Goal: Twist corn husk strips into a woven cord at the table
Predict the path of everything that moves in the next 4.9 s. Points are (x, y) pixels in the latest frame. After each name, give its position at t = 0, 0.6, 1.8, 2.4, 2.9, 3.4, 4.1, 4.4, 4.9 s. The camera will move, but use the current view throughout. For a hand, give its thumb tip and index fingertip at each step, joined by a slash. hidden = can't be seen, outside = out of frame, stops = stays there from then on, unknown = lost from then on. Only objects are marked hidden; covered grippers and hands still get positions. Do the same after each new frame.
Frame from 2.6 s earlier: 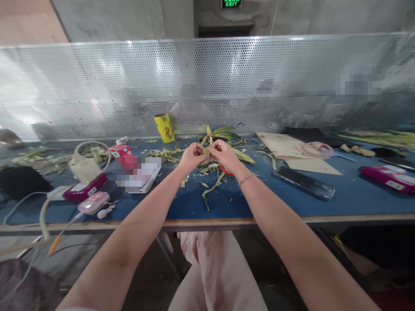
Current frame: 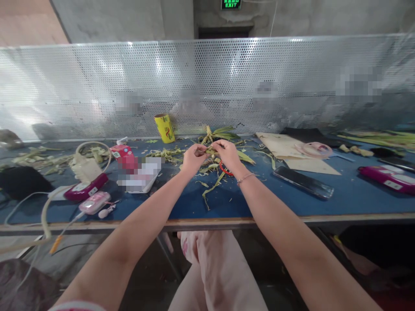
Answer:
twisted corn husk cord: (208, 149) (208, 150) (207, 147) (209, 147) (208, 147) (204, 148) (197, 148) (200, 149) (209, 149)
left hand: (210, 155)/(206, 150) (209, 154)/(205, 151) (208, 152)/(207, 148) (209, 155)/(208, 148) (207, 156)/(207, 150) (205, 149)/(205, 151) (200, 145)/(198, 148) (202, 149)/(201, 147) (202, 155)/(209, 150)
right hand: (213, 145)/(211, 147) (209, 147)/(209, 149) (210, 144)/(209, 146) (214, 141)/(209, 145) (209, 146)/(208, 142) (205, 154)/(206, 148) (212, 157)/(211, 155) (208, 151)/(209, 151) (213, 144)/(214, 154)

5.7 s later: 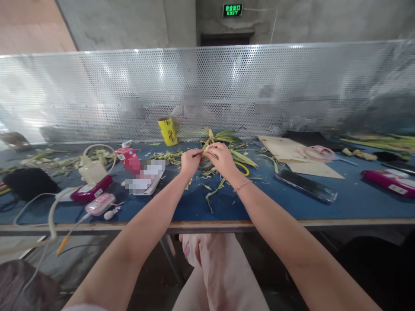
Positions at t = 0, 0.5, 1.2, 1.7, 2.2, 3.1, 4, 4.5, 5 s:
twisted corn husk cord: (203, 153) (210, 152) (208, 151) (209, 150) (209, 151) (211, 154) (212, 155) (210, 157) (211, 159)
left hand: (200, 155)/(206, 151) (209, 156)/(209, 154) (208, 155)/(207, 157) (208, 151)/(209, 156) (212, 154)/(210, 157) stops
right hand: (205, 154)/(204, 156) (211, 151)/(211, 153) (210, 151)/(210, 151) (209, 153)/(211, 148) (213, 147)/(208, 146) (213, 155)/(216, 158) (216, 154)/(217, 155) (212, 155)/(213, 157) (212, 159)/(214, 160)

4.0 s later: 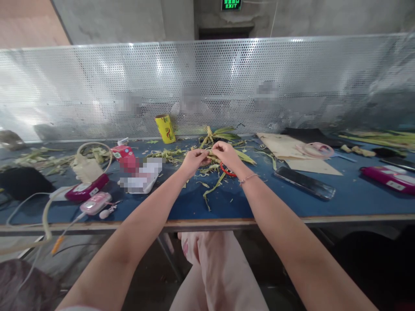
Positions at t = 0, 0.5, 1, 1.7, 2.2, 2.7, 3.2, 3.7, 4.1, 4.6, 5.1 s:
left hand: (211, 151)/(210, 154) (209, 151)/(209, 154) (212, 153)/(210, 156) (211, 153)/(210, 155) (210, 152)/(209, 154) (210, 152)/(208, 154) (209, 153)/(208, 155) (205, 152)/(206, 154) (207, 150)/(205, 154) (205, 149)/(203, 153) (201, 146)/(201, 150)
right hand: (214, 151)/(214, 152) (209, 153)/(211, 155) (209, 157)/(211, 158) (206, 154)/(209, 159) (206, 155)/(209, 155) (211, 150)/(210, 153) (207, 154)/(209, 154) (209, 152)/(204, 154) (212, 151)/(202, 147) (214, 158)/(201, 145) (211, 145)/(213, 158)

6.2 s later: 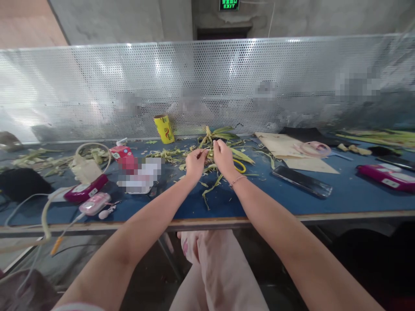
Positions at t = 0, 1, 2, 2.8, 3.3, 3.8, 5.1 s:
twisted corn husk cord: (209, 150) (210, 149) (205, 147) (204, 149) (198, 149) (196, 149) (202, 146)
left hand: (208, 151)/(209, 154) (204, 147)/(205, 152) (197, 146)/(199, 150) (203, 145)/(203, 154) (199, 149)/(197, 154) (196, 147)/(196, 153) unknown
right hand: (214, 141)/(217, 151) (220, 138)/(221, 147) (213, 139)/(209, 153) (208, 145)/(210, 150) (201, 149)/(204, 154) (200, 150)/(202, 153) (208, 145)/(210, 149)

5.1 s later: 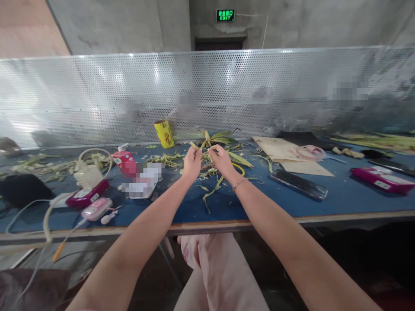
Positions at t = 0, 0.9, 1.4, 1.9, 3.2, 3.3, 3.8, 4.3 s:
twisted corn husk cord: (202, 150) (199, 152) (206, 150) (201, 151) (208, 154) stops

